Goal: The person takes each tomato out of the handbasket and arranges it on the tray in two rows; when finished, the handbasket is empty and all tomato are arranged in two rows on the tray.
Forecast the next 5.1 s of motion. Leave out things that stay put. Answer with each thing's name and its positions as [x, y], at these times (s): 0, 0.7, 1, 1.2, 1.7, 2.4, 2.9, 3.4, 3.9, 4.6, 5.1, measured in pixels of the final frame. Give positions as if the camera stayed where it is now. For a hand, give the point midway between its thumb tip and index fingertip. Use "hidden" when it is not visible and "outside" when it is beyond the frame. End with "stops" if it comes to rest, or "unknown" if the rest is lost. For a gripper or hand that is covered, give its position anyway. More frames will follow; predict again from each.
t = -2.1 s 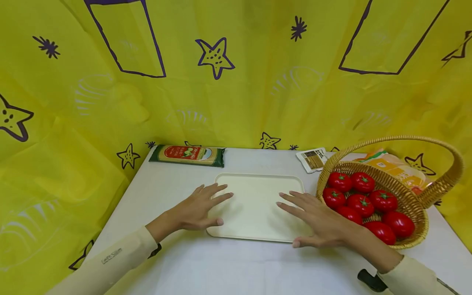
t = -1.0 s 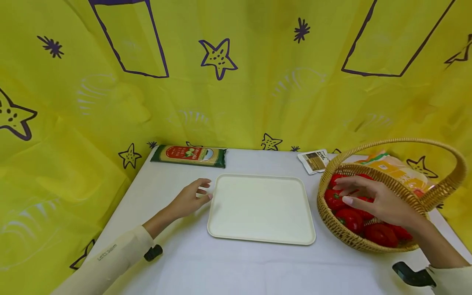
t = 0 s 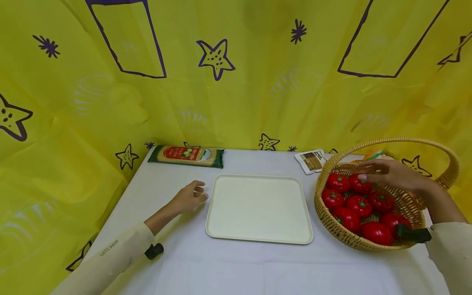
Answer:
left hand: [209, 191] [215, 193] [216, 194] [216, 194] [216, 197] stops
right hand: [365, 171] [367, 174] [368, 176] stops

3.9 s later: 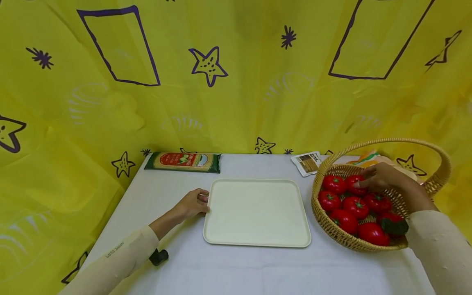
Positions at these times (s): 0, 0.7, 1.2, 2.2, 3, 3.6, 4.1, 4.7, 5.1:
red tomato: [355, 185] [355, 185] [356, 185] [356, 185] [357, 183] [357, 177] [357, 177] [361, 187] [364, 191]

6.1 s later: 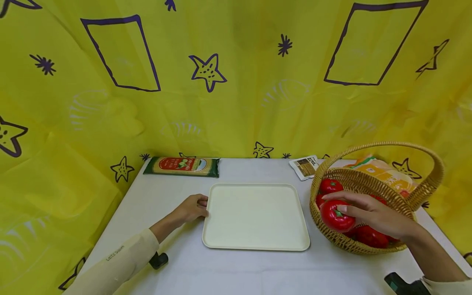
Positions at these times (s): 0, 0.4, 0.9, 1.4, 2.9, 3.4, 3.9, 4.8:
red tomato: [337, 215] [316, 221] [296, 214] [272, 203] [244, 191] [239, 189] [232, 188] [223, 186]
right hand: [338, 204] [316, 214] [296, 216] [271, 205] [243, 192] [239, 190] [232, 187] [224, 185]

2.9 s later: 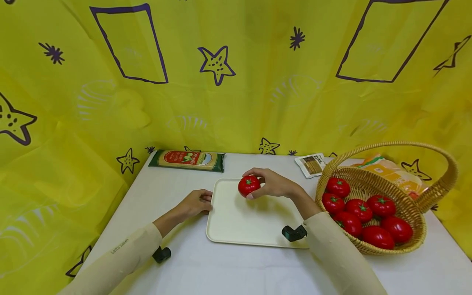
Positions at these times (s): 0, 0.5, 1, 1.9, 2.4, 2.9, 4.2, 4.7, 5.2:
red tomato: [249, 187] [244, 185] [237, 183] [228, 182] [224, 181] stops
right hand: [249, 189] [244, 186] [237, 183] [229, 181] [226, 180] [226, 180] [248, 182] [263, 188] [284, 199]

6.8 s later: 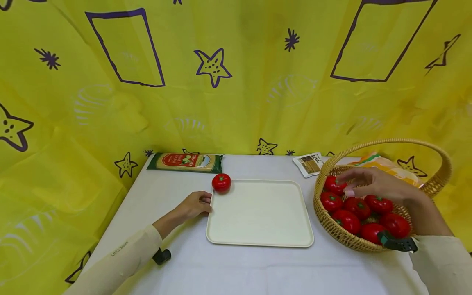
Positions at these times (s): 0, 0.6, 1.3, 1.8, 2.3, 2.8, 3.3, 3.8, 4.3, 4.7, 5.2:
red tomato: [336, 185] [336, 185] [336, 185] [336, 185] [337, 186] [337, 185] [341, 183] [344, 183] [347, 186] [347, 190] [346, 197]

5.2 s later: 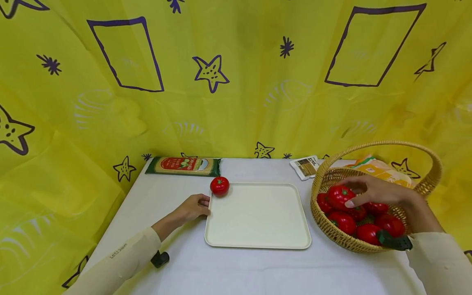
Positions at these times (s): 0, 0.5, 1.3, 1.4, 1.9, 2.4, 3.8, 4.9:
red tomato: [341, 197] [338, 206] [325, 219] [323, 219] [303, 218] [280, 209] [256, 192] [249, 189]
right hand: [346, 195] [343, 203] [329, 218] [326, 218] [307, 218] [283, 210] [259, 190] [250, 188]

